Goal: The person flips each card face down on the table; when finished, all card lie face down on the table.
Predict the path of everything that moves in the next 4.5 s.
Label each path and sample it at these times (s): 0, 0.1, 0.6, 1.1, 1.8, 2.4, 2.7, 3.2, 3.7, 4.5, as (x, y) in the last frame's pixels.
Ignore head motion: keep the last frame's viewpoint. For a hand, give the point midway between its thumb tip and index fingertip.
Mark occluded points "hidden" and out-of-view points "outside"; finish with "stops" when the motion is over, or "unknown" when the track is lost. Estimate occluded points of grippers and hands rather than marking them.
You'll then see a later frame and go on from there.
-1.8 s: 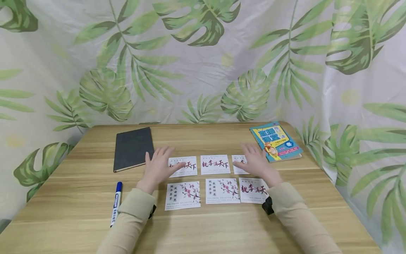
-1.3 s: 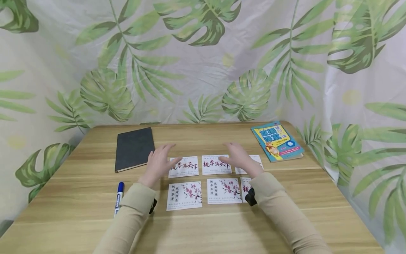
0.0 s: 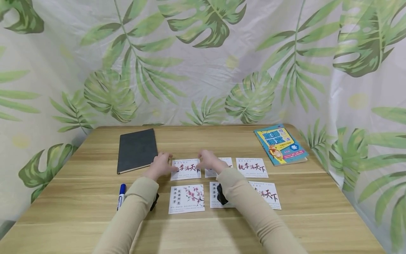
left hand: (169, 161) (169, 162) (170, 164) (168, 162) (165, 158) (168, 154) (169, 154) (173, 156) (176, 156) (176, 158)
right hand: (190, 161) (190, 162) (190, 164) (189, 163) (187, 164) (181, 161) (179, 159) (177, 156) (176, 152) (178, 150)

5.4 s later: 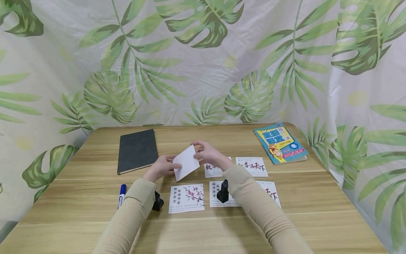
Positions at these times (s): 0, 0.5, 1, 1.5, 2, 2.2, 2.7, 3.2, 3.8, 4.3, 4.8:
left hand: (173, 161) (170, 161) (169, 161) (170, 162) (171, 162) (172, 159) (192, 155) (205, 158) stops
right hand: (185, 150) (190, 156) (191, 158) (192, 162) (191, 162) (195, 159) (215, 156) (222, 158) stops

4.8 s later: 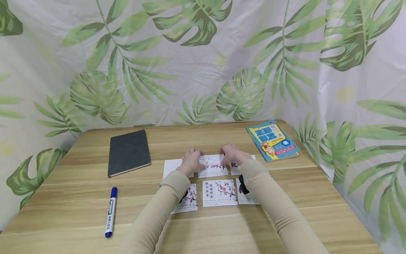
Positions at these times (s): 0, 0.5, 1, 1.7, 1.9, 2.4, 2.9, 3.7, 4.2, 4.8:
white card with red calligraphy: (213, 166) (213, 165) (213, 162) (212, 161) (211, 160) (211, 157) (210, 156) (213, 160) (213, 163) (213, 165)
left hand: (198, 160) (197, 157) (191, 148) (195, 149) (196, 151) (199, 151) (197, 152) (193, 157) (193, 158) (192, 162)
right hand: (213, 158) (213, 159) (211, 160) (203, 155) (201, 154) (198, 148) (205, 148) (214, 155) (215, 154) (213, 161)

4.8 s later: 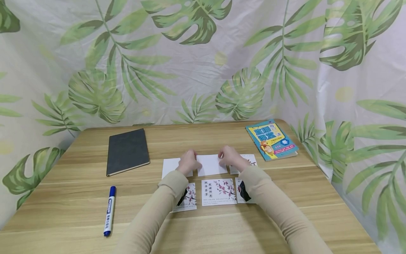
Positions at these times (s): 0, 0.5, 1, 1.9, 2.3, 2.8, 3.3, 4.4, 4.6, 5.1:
left hand: (192, 161) (195, 160) (202, 155) (225, 156) (225, 160) (226, 162) (226, 163) (228, 162) stops
right hand: (212, 160) (211, 159) (225, 154) (243, 156) (243, 157) (243, 158) (244, 160) (245, 160) (246, 157) (244, 145)

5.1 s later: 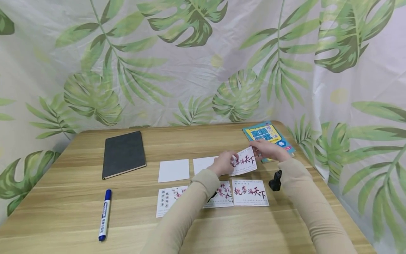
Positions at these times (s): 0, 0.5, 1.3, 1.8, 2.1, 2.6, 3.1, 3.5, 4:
left hand: (227, 163) (228, 157) (228, 149) (225, 155) (223, 155) (224, 156) (224, 161) (226, 163) (230, 163)
right hand: (240, 147) (238, 143) (230, 153) (230, 156) (234, 151) (241, 154) (241, 157) stops

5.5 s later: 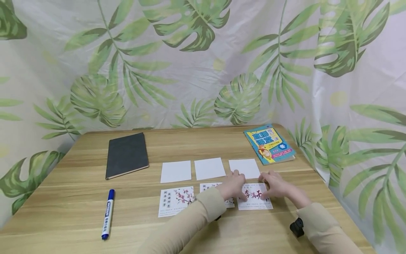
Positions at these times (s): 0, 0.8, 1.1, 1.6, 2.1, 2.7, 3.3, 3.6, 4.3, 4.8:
white card with red calligraphy: (254, 196) (255, 197) (256, 197) (255, 198) (259, 191) (259, 189) (251, 195) (251, 193) (258, 196) (258, 198)
left hand: (237, 191) (238, 191) (240, 193) (241, 193) (246, 187) (245, 174) (242, 177) (237, 177) (235, 186) (234, 189)
right hand: (251, 188) (253, 187) (256, 186) (258, 184) (257, 170) (249, 175) (246, 184) (248, 182) (256, 185) (255, 187)

